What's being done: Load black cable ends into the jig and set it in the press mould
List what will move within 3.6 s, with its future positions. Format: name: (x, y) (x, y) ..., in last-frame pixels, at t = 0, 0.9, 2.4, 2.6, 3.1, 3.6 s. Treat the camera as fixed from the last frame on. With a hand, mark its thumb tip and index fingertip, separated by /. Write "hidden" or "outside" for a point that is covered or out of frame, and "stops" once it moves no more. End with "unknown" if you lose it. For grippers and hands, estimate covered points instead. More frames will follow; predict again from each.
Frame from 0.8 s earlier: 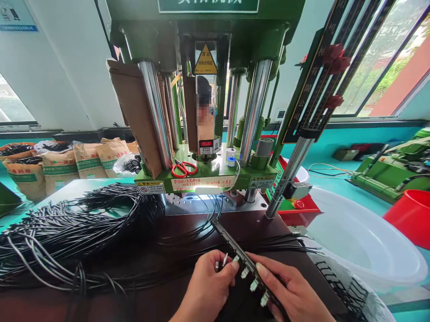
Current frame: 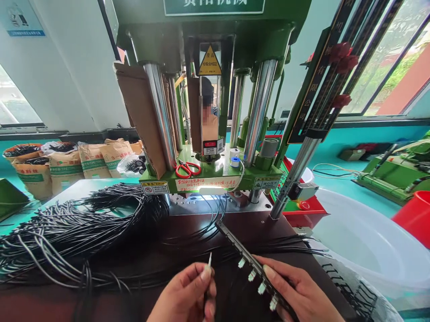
metal jig bar: (250, 260) (247, 266) (253, 271) (252, 269) (263, 226) (257, 230)
black cables with metal plugs: (208, 282) (231, 293) (238, 296) (237, 295) (250, 248) (248, 251)
bunch of moulded black cables: (205, 228) (205, 228) (205, 228) (205, 228) (205, 228) (215, 216)
left hand: (216, 271)/(212, 280) (235, 262)/(228, 268) (234, 258)/(226, 256) (235, 258)/(225, 256) (214, 209)/(208, 212) (223, 204)/(224, 204)
right hand: (263, 267)/(251, 259) (261, 277)/(245, 264) (270, 283)/(253, 268) (268, 288)/(252, 271) (278, 237)/(284, 250) (263, 230)/(262, 233)

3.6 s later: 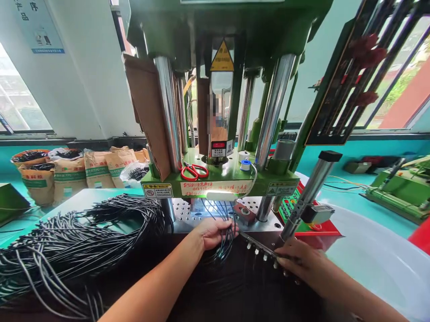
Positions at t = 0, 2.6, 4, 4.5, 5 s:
metal jig bar: (267, 251) (257, 249) (213, 198) hidden hidden
black cables with metal plugs: (259, 276) (241, 266) (215, 231) stops
bunch of moulded black cables: (225, 237) (129, 208) hidden hidden hidden
left hand: (231, 222)/(232, 221) (134, 201)/(122, 210) (196, 197)/(193, 198) unknown
right hand: (276, 253)/(274, 256) (218, 224)/(223, 224) (237, 198)/(235, 196) unknown

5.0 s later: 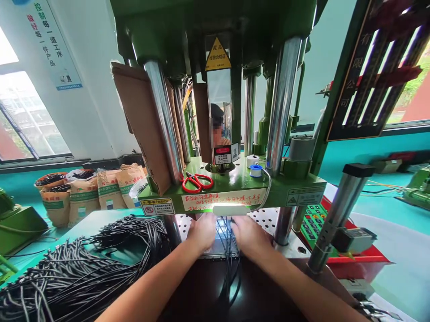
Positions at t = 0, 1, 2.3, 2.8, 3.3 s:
black cables with metal plugs: (229, 259) (219, 249) (229, 257) (230, 257) (230, 260)
left hand: (217, 220)/(217, 220) (211, 229)/(216, 217) (219, 223)/(222, 217) (214, 230)/(216, 214) (217, 229)/(218, 214)
right hand: (234, 222)/(233, 218) (221, 221)/(222, 222) (232, 218)/(232, 220) stops

